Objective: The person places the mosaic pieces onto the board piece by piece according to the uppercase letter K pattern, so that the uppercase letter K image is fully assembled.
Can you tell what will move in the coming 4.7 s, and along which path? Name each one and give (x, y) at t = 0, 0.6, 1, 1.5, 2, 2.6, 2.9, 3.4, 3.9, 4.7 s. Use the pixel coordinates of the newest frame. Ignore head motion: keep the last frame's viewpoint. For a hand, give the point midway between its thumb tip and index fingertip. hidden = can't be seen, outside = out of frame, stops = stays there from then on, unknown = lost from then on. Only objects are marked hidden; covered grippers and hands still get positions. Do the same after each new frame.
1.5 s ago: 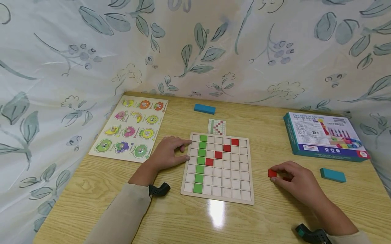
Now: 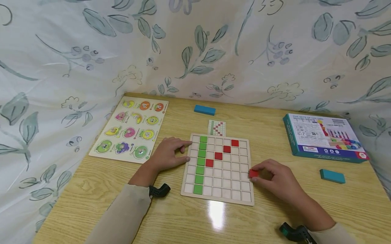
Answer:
red square mosaic tile: (254, 174) (234, 175) (225, 174) (219, 173) stops
right hand: (253, 175) (235, 178) (226, 176) (219, 175) (218, 175) (218, 175) (218, 176) (225, 175) (234, 177) (246, 180)

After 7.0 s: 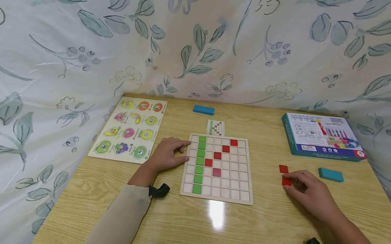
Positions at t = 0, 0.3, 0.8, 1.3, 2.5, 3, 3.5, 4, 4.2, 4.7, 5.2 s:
red square mosaic tile: (287, 181) (285, 181) (273, 179) (256, 177) (230, 180) (227, 182) stops
right hand: (286, 184) (284, 183) (271, 180) (255, 178) (229, 183) (225, 184) (224, 185) (223, 185) (224, 185) (225, 185) (231, 183)

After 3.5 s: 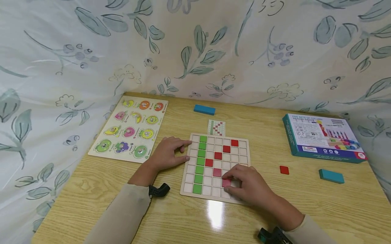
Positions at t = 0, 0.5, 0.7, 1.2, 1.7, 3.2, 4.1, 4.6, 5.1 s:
right hand: (224, 185) (224, 185) (225, 185) (225, 185) (232, 184) (280, 173) (284, 171) stops

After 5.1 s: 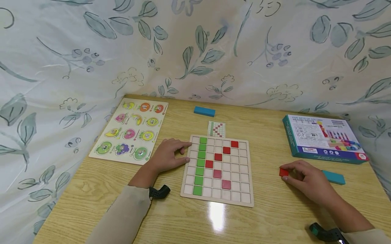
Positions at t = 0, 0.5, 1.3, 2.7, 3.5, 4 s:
red square mosaic tile: (283, 172) (276, 176) (250, 188) (237, 196) stops
right hand: (284, 173) (277, 177) (249, 190) (236, 198) stops

